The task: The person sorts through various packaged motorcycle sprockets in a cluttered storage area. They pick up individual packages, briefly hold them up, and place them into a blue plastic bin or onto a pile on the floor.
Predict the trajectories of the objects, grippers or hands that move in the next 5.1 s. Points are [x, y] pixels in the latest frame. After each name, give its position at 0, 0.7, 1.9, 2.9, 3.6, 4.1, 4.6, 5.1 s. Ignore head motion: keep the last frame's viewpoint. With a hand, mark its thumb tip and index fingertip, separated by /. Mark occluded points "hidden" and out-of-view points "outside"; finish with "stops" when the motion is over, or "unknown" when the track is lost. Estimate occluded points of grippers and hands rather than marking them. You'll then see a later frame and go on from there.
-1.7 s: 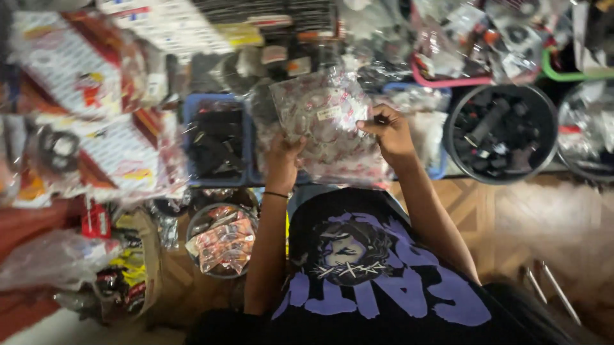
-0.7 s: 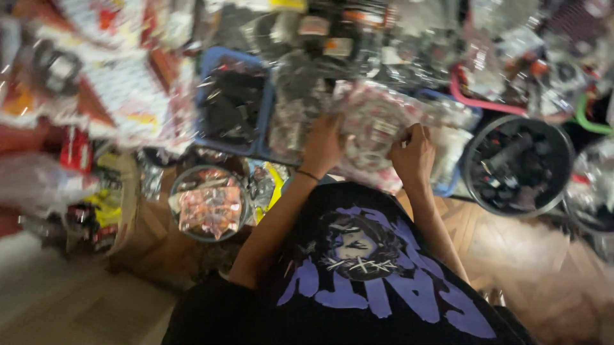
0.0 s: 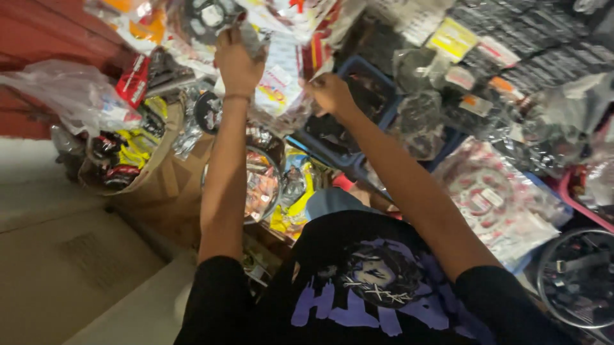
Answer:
black sprocket in bag with card backing: [283, 72] [278, 73] [477, 170] [468, 200] [467, 195] stops
black sprocket in bag with card backing: hidden hidden [263, 60] [263, 60] [263, 60] [269, 57] [291, 78] [341, 122]
left hand: [265, 49]/[241, 26] [275, 62]/[238, 53] [439, 141]/[463, 110] [457, 197]/[459, 171] [268, 75]/[260, 57] [255, 50]/[234, 37] [280, 75]/[259, 55] [311, 102]/[311, 90]
right hand: [304, 87]/[311, 92] [304, 85]/[306, 84] [521, 226]/[493, 192] [505, 224]/[532, 219] [325, 107]/[322, 99] [296, 75]/[300, 79] [312, 92]/[312, 87] [368, 134]/[373, 126]

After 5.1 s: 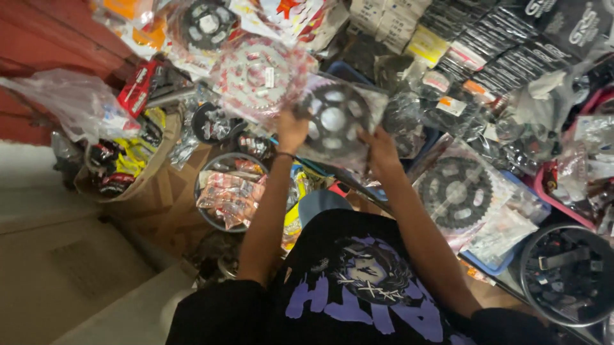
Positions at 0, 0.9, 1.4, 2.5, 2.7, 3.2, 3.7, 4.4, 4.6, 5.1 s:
black sprocket in bag with card backing: [333, 119] [454, 194] [471, 203] [443, 192] [443, 192] [443, 192] [443, 192] hidden hidden hidden
silver sprocket in red-printed clear bag: [259, 75] [259, 75] [259, 75] [259, 75] [254, 93] [255, 89] [249, 106] [412, 150] [453, 182] [450, 208]
left hand: [304, 99]/[304, 89] [427, 183]/[423, 173] [448, 191]/[451, 179] [258, 108]/[255, 94] [233, 97]/[222, 81] [236, 92]/[209, 88] [235, 118]/[222, 111] [389, 142]/[378, 128] [436, 172]/[429, 156] [431, 194]/[437, 173]
right hand: [358, 129]/[363, 123] [476, 217]/[478, 222] [492, 229]/[497, 242] [317, 121]/[319, 115] [275, 105]/[280, 102] [272, 85]/[300, 61] [267, 103]/[279, 103] [442, 171]/[443, 179] [481, 209]/[480, 218] [471, 230]/[484, 234]

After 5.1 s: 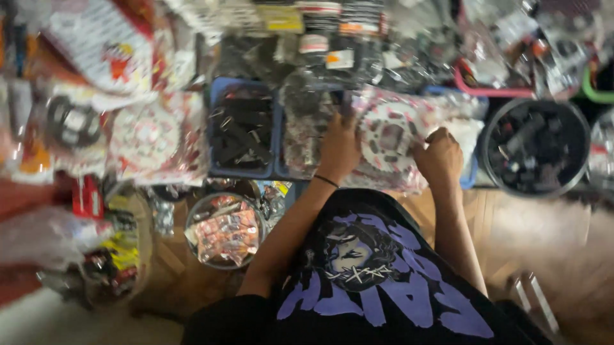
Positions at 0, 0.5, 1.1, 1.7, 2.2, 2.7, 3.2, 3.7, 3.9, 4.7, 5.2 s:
silver sprocket in red-printed clear bag: [147, 136] [147, 136] [154, 120] [181, 141] [285, 125] [409, 126] [394, 133] stops
white and red GRS sprocket package: hidden hidden hidden [169, 130] [169, 130] [169, 130] [169, 130] [188, 122] [202, 119] [200, 127] [215, 130]
left hand: [361, 134]/[355, 113] [304, 148]/[303, 152] [134, 129]/[108, 128] [172, 155]/[158, 162] [247, 147]/[255, 145] [381, 136]/[368, 141] [351, 141]/[341, 142] [147, 167]/[130, 163] [155, 164]/[149, 164] [158, 164]/[161, 169] [184, 159]/[175, 160]
right hand: [417, 146]/[432, 143] [295, 140]/[312, 136] [176, 112]/[188, 102] [196, 126]/[199, 119] [310, 126]/[315, 118] [442, 132]/[451, 132] [412, 122]/[434, 115] [207, 132]/[207, 125] [200, 138]/[207, 135] [204, 134]/[205, 131] [211, 142]/[210, 125]

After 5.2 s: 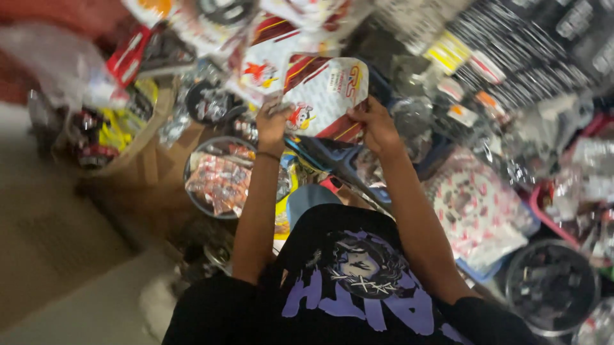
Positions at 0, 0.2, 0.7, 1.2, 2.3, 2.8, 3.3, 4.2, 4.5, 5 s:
white and red GRS sprocket package: [324, 98] [375, 107] [481, 200] [477, 213] [477, 213] [477, 213] [477, 213] hidden hidden hidden
white and red GRS sprocket package: [273, 53] [273, 53] [273, 53] [273, 53] [302, 71] [302, 71] [311, 88] [472, 172] [474, 209] [477, 213]
left hand: [295, 106]/[281, 99] [342, 125]/[347, 109] [465, 192]/[460, 178] [447, 192]/[446, 177] [286, 63]/[257, 46] [287, 62]/[252, 52] [290, 84]/[267, 80] [437, 142]/[430, 139] [456, 183]/[451, 174] [454, 193]/[449, 185]
right hand: [346, 114]/[352, 99] [408, 135]/[416, 128] [495, 235]/[500, 238] [489, 230]/[515, 235] [321, 79]/[327, 86] [322, 80]/[321, 78] [328, 81]/[333, 89] [502, 194]/[499, 212] [499, 230]/[495, 244] [523, 238]/[520, 238]

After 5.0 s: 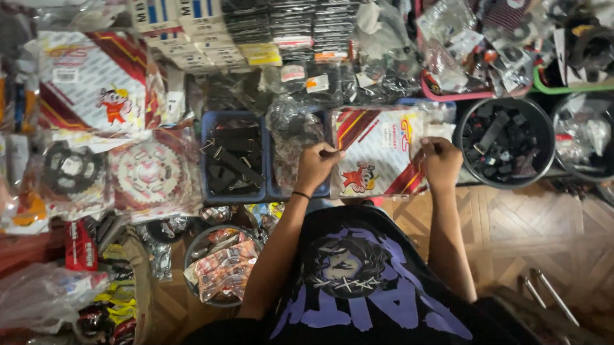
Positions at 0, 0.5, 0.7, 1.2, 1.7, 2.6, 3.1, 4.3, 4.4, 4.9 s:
white and red GRS sprocket package: [379, 152] [376, 152] [373, 153] [368, 158] [368, 158] [368, 158] [368, 158] hidden hidden hidden
silver sprocket in red-printed clear bag: [151, 172] [151, 172] [151, 172] [151, 172] [154, 178] [169, 171] [213, 170] [384, 156] [382, 153] [379, 152]
left hand: [344, 157]/[338, 153] [340, 159]/[335, 157] [331, 164]/[329, 161] [176, 179]/[178, 170] [127, 178]/[107, 178] [149, 172]/[125, 177] [183, 175]/[174, 179] [353, 158]/[342, 136] [343, 153]/[329, 133] [189, 175]/[166, 173]
right hand: [424, 141]/[423, 143] [418, 143]/[421, 143] [415, 148]/[420, 144] [273, 144]/[273, 136] [179, 168]/[178, 168] [175, 168]/[173, 161] [229, 157]/[234, 152] [417, 151]/[433, 133] [412, 145]/[429, 125] [235, 143]/[238, 125]

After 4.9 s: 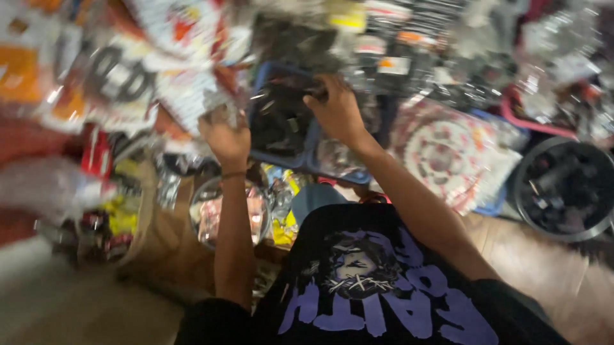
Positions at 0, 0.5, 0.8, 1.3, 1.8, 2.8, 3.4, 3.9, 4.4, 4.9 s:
white and red GRS sprocket package: [192, 101] [214, 104] [216, 99] [214, 96] [249, 134] [449, 162] [441, 163] [462, 149] stops
left hand: [243, 116]/[222, 107] [201, 113]/[157, 111] [204, 111]/[170, 112] [195, 107]/[176, 106] [225, 145]/[203, 149] [443, 154]/[443, 145] [408, 164]/[410, 143] [215, 131]/[205, 130] [201, 110]/[168, 107] [191, 107]/[154, 108]
right hand: [306, 100]/[315, 81] [230, 115]/[242, 113] [220, 102]/[227, 110] [212, 101]/[214, 104] [258, 145]/[262, 144] [471, 191]/[484, 200] [449, 180]/[475, 184] [264, 128]/[266, 125] [244, 106]/[255, 106] [239, 106]/[246, 107]

